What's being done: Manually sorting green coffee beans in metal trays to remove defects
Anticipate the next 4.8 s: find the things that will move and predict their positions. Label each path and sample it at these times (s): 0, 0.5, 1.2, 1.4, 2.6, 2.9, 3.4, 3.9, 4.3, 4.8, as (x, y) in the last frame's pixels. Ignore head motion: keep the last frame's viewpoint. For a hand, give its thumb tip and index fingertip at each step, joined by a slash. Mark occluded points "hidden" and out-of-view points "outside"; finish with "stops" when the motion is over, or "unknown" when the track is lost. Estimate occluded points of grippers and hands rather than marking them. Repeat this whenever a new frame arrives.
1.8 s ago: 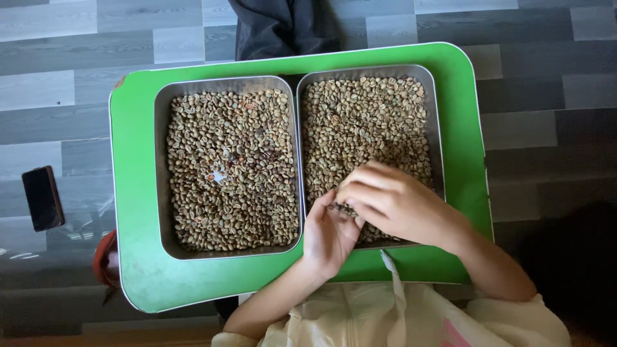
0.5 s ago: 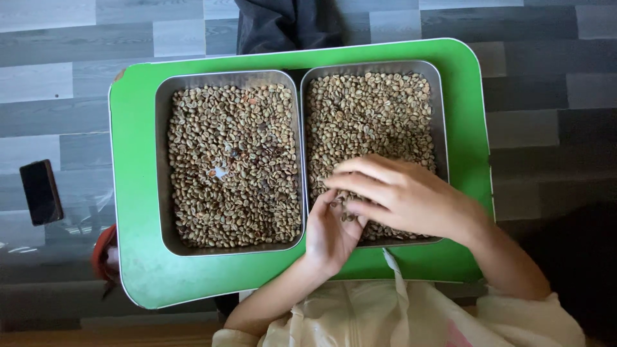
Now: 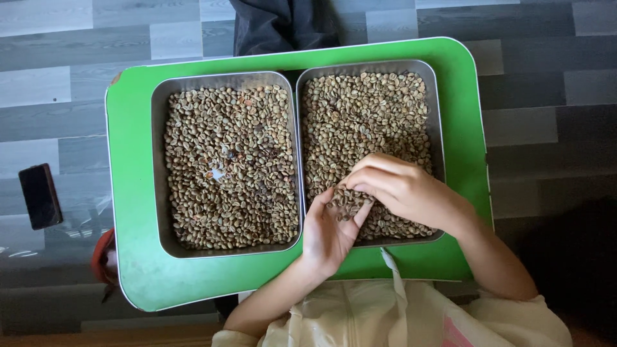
handful of green coffee beans: (347, 201) (345, 200) (345, 199) (346, 199) (355, 191) (359, 194) (359, 198) (361, 198) (361, 197) (352, 195)
left hand: (330, 190)/(346, 183) (330, 190)/(351, 177) (329, 189)/(350, 177) (329, 189)/(352, 176) (348, 202)/(359, 167) (353, 199)/(364, 169) (343, 191)/(369, 171) (347, 196)/(371, 174) (347, 196)/(371, 172) (337, 189)/(358, 165)
right hand: (355, 192)/(350, 190) (363, 210)/(350, 202) (361, 194)/(359, 190) (363, 195)/(363, 194) (370, 190)/(368, 178) (378, 176)/(374, 170) (382, 157)/(374, 150) (389, 157)/(381, 154) (386, 168)/(379, 168) (375, 179)/(360, 175)

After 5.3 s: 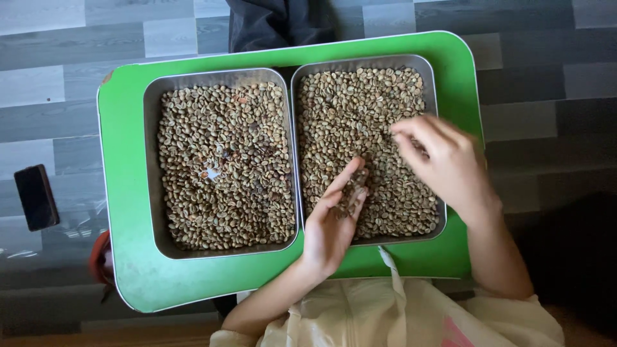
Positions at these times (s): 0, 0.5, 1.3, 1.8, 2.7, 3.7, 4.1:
left hand: (339, 194)/(355, 159) (349, 210)/(360, 164) (339, 252)/(361, 229) (329, 234)/(339, 214) (318, 207)/(318, 205) (273, 189)/(270, 184) (307, 203)/(310, 194)
right hand: (399, 137)/(392, 126) (413, 184)/(416, 178) (400, 187)/(401, 186) (359, 202)/(360, 202) (331, 190)/(334, 186) (369, 175)/(352, 161) (347, 226)/(323, 205)

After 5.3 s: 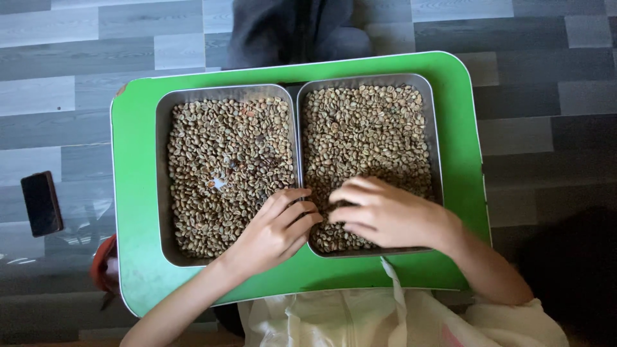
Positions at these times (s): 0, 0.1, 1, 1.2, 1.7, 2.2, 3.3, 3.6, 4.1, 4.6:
small handful of green coffee beans: hidden hidden hidden hidden hidden hidden (343, 202) (346, 199) (345, 193) (347, 189)
left hand: (313, 223)/(315, 219) (313, 225)/(315, 221) (312, 223)/(315, 219) (313, 222)/(314, 219) (314, 223)/(314, 220) (315, 223)/(317, 219) (313, 214)/(322, 193) (307, 203)/(316, 180) (317, 204)/(325, 189) (328, 226)/(347, 209)
right hand: (346, 223)/(331, 220) (343, 235)/(326, 227) (362, 181)/(344, 180) (363, 189)/(350, 184) (352, 231)/(332, 219) (347, 237)/(333, 226) (339, 199)/(327, 203) (344, 187)/(333, 184) (354, 181)/(329, 173) (366, 172)/(330, 163)

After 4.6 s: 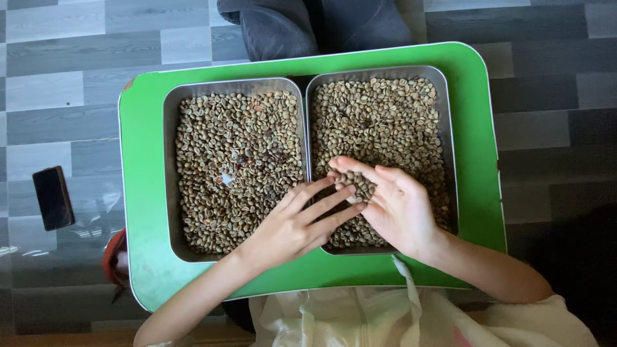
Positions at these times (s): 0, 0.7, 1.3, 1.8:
left hand: (338, 222)/(357, 205) (332, 215)/(349, 188) (330, 220)/(358, 201) (327, 218)/(340, 199)
right hand: (377, 167)/(340, 158) (391, 165)/(352, 149) (401, 166)/(353, 143) (377, 179)/(352, 195)

